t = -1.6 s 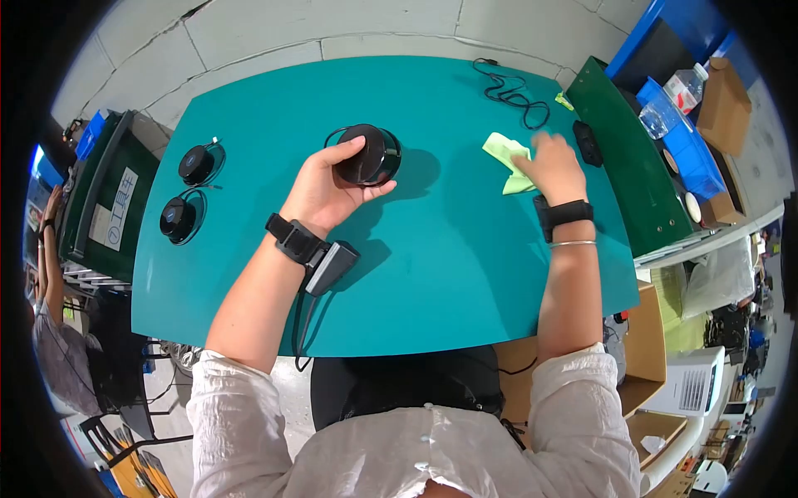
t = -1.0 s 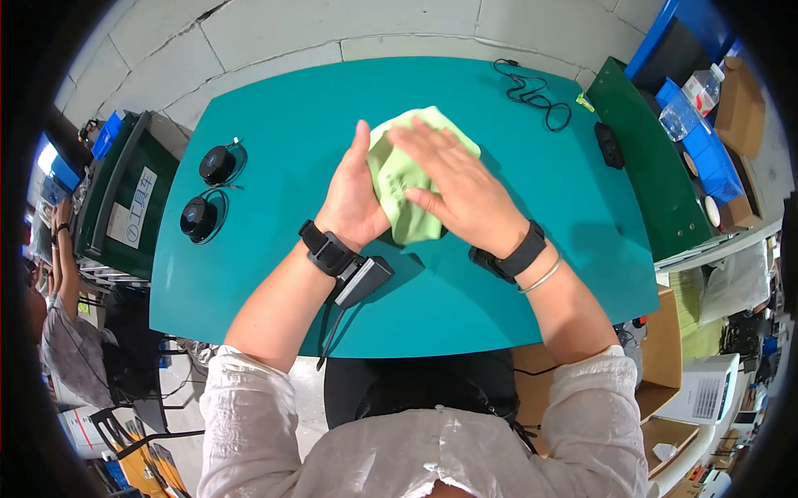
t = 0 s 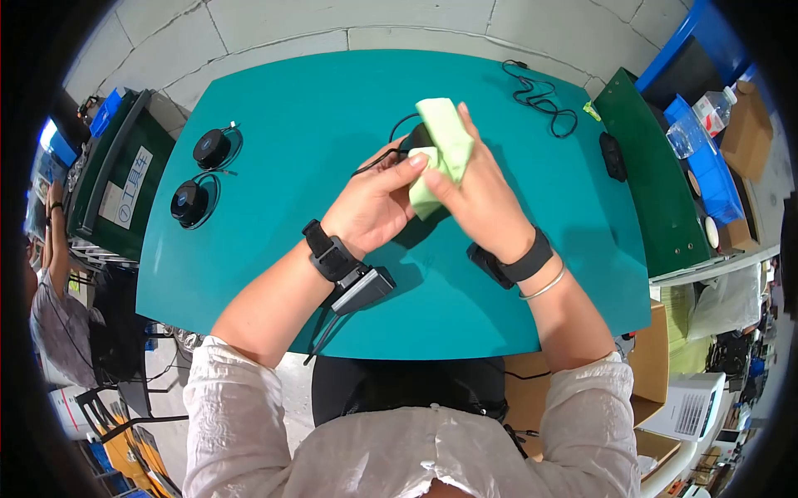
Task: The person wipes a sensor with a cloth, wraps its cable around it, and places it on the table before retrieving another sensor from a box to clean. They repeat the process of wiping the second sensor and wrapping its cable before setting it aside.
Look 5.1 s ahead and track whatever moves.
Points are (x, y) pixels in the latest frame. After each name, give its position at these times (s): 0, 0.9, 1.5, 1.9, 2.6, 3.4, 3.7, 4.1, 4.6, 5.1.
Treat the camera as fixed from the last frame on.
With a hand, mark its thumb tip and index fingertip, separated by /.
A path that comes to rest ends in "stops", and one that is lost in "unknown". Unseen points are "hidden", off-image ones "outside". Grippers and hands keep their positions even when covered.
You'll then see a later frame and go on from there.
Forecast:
round black sensor with cable: (419, 141) (428, 119) hidden hidden hidden hidden hidden (446, 200) (440, 178) (439, 156)
light green cloth: (440, 152) (425, 167) (447, 161) (438, 175) (438, 163) (427, 138) (438, 142) (436, 155) (422, 134) (504, 104)
left hand: (416, 152)/(436, 137) (410, 142)/(424, 131) (439, 162)/(434, 112) (426, 162)/(425, 118) (431, 159)/(417, 108) (418, 146)/(432, 133) (443, 169)/(435, 131) (448, 189)/(434, 159) (434, 169)/(432, 137) (431, 161)/(416, 124)
right hand: (436, 159)/(439, 125) (458, 140)/(431, 130) (470, 133)/(460, 137) (483, 131)/(479, 105) (441, 151)/(461, 124) (433, 156)/(455, 109) (444, 152)/(457, 115) (457, 144)/(452, 147) (453, 148)/(444, 136) (495, 135)/(488, 116)

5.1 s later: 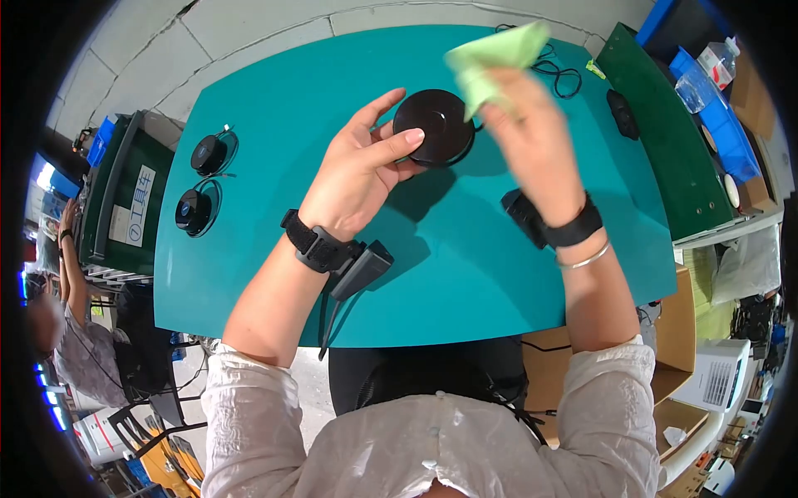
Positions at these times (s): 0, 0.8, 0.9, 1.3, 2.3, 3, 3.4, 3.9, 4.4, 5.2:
round black sensor with cable: (434, 127) (445, 163) (446, 159) (386, 114) hidden (438, 116) (434, 140) (392, 118) (410, 136) (391, 116)
light green cloth: (495, 62) (449, 111) (468, 102) (409, 103) (411, 136) (462, 87) (425, 99) (388, 87) (405, 96) (569, 131)
left hand: (424, 132)/(406, 97) (445, 178)/(430, 117) (447, 165)/(429, 104) (363, 111)/(384, 107) (400, 132)/(422, 114) (433, 143)/(431, 111) (439, 159)/(423, 114) (396, 118)/(421, 116) (388, 110)/(414, 117) (373, 106)/(390, 98)
right hand: (488, 96)/(481, 78) (451, 116)/(460, 126) (485, 93)/(472, 102) (433, 140)/(409, 102) (443, 130)/(439, 108) (435, 122)/(446, 98) (445, 122)/(432, 88) (416, 168)/(401, 94) (426, 167)/(423, 98) (425, 143)/(437, 112)

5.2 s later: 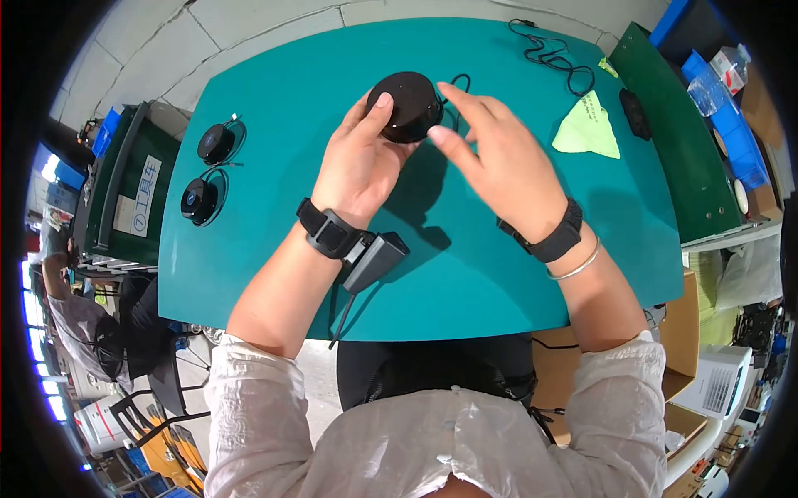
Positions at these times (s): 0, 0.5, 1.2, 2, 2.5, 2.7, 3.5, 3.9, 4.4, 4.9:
round black sensor with cable: (404, 107) (491, 113) (439, 138) (440, 122) (371, 74) (378, 74) (417, 159) (406, 134) (417, 123) (424, 141)
left hand: (386, 96)/(403, 89) (447, 126)/(461, 93) (425, 119)/(436, 111) (442, 150)/(440, 81) (346, 77)/(378, 72) (350, 76)/(381, 69) (394, 116)/(429, 129) (383, 92)/(419, 116) (386, 101)/(419, 96) (392, 98)/(417, 100)
right hand: (439, 135)/(451, 105) (505, 95)/(473, 108) (446, 126)/(441, 84) (457, 140)/(446, 85) (449, 129)/(443, 117) (442, 146)/(437, 125) (461, 144)/(470, 142) (431, 162)/(459, 149) (442, 163)/(473, 140) (426, 184)/(427, 101)

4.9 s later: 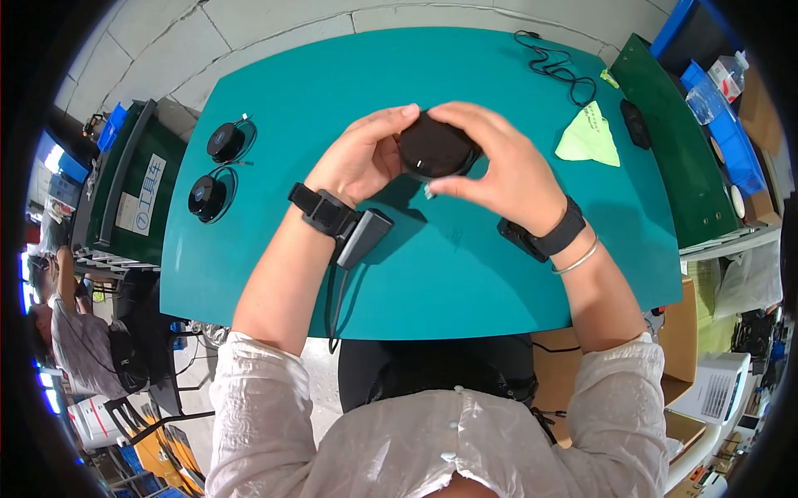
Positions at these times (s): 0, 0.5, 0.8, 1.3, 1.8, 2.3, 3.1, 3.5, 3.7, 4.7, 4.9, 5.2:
round black sensor with cable: (436, 146) (442, 141) (442, 142) (435, 125) (441, 129) (426, 117) (420, 114) (432, 122) (425, 114) (447, 122) (452, 114) (441, 158)
left hand: (407, 103)/(429, 107) (410, 110)/(440, 106) (409, 106)/(438, 114) (393, 99)/(423, 107) (424, 112)/(447, 112) (420, 115)/(429, 97) (415, 110)/(420, 96) (424, 114)/(440, 103) (417, 109)/(430, 96) (435, 144)/(429, 105) (427, 109)/(436, 96) (424, 112)/(430, 126)
right hand: (437, 188)/(441, 108) (445, 181)/(458, 102) (442, 185)/(454, 105) (455, 163)/(469, 83) (453, 166)/(455, 96) (472, 123)/(470, 126) (463, 140)/(458, 131) (474, 128)/(465, 119) (472, 134)/(464, 121) (455, 135)/(458, 109) (460, 127)/(460, 103) (450, 140)/(440, 122)

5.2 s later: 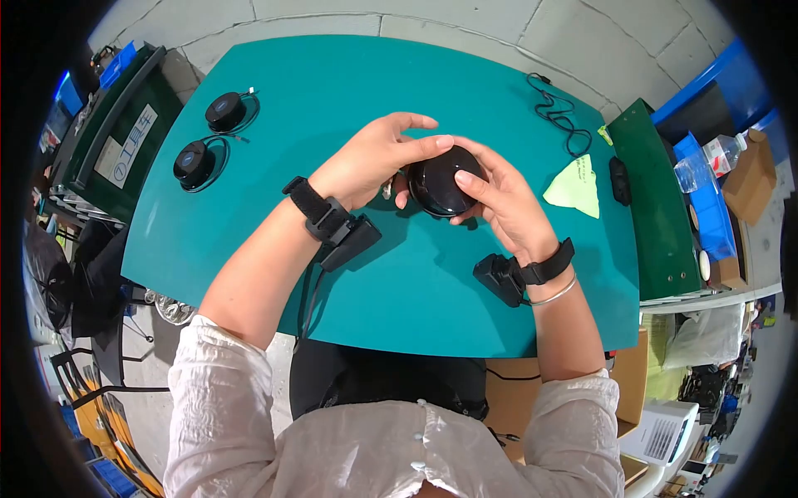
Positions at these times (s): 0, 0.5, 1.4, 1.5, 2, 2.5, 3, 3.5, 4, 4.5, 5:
round black sensor with cable: (445, 181) (466, 161) (461, 147) (461, 143) (441, 140) (222, 126) (194, 122) (277, 88) stops
left hand: (443, 134)/(440, 148) (430, 103)/(462, 149) (457, 162)/(460, 115) (452, 165)/(455, 109) (429, 122)/(442, 121) (201, 120)/(213, 120) (173, 114)/(189, 113) (267, 72)/(275, 81) (267, 80)/(258, 110) (392, 94)/(400, 120) (493, 233)/(493, 235)
right hand: (461, 167)/(450, 146) (486, 149)/(466, 145) (468, 161)/(485, 129) (466, 165)/(490, 122) (477, 153)/(483, 119) (468, 170)/(470, 131) (472, 165)/(467, 138) (468, 167)/(461, 148) (466, 171)/(455, 154) (546, 160)/(536, 147) (601, 391)/(598, 387)

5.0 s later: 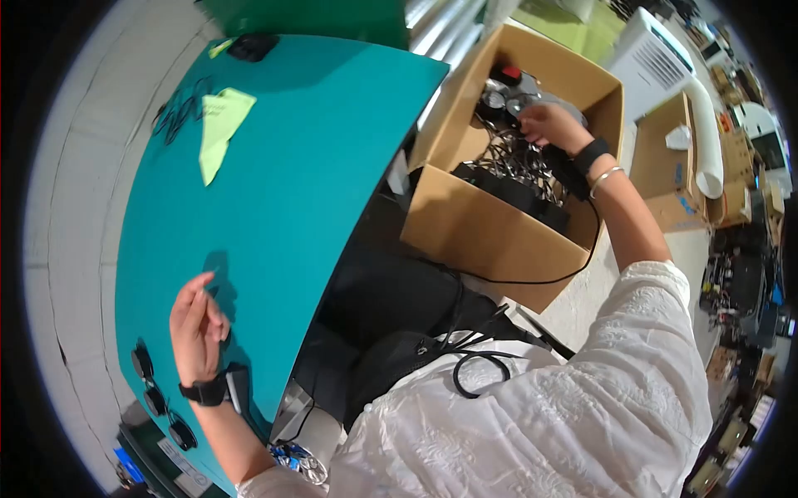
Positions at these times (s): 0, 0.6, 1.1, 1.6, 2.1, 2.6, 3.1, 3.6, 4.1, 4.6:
round black sensor with cable: (494, 101) (494, 101) (490, 93) (510, 76) (519, 75) (138, 394) (131, 339) (134, 347) (137, 339) (142, 330)
left hand: (195, 288)/(208, 275) (174, 301)/(184, 281) (169, 303)/(179, 286) (170, 302)/(183, 283) (180, 300)/(193, 278) (132, 362)/(130, 331) (144, 328)/(144, 299) (153, 331)/(147, 303) (158, 328)/(145, 302) (157, 325)/(146, 299)
right hand: (523, 123)/(520, 123) (554, 123)/(558, 121) (481, 108)/(491, 93) (501, 98)/(511, 73) (495, 142)/(462, 18) (171, 353)/(113, 357) (175, 302)/(130, 297) (175, 301)/(133, 306) (173, 296)/(135, 300) (176, 298)/(137, 298)

